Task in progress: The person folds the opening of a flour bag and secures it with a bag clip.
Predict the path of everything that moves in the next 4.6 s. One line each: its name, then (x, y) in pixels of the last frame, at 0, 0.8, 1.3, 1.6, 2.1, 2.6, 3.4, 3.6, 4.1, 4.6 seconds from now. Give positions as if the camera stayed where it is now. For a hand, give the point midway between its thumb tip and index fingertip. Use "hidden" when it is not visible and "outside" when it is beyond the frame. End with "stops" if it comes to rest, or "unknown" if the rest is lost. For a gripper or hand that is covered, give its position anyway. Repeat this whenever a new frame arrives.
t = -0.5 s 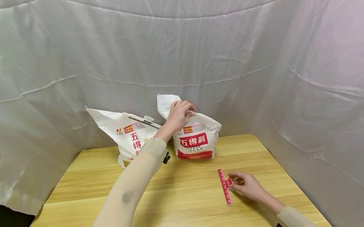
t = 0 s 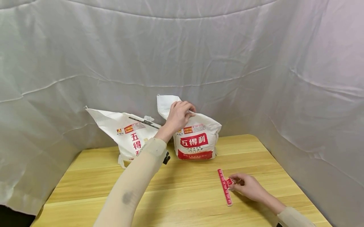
red bag clip: (226, 187) (226, 185) (226, 182) (225, 179) (226, 170) (228, 158) (225, 139) (224, 134) (221, 126) (217, 120)
right hand: (230, 183) (230, 181) (230, 177) (230, 172) (231, 166) (234, 156) (231, 137) (230, 133) (227, 125) (223, 119)

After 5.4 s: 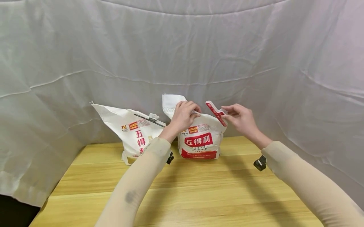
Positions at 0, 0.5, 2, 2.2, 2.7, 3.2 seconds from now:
red bag clip: (217, 113) (215, 113) (210, 121) stops
right hand: (224, 113) (222, 114) (215, 118) stops

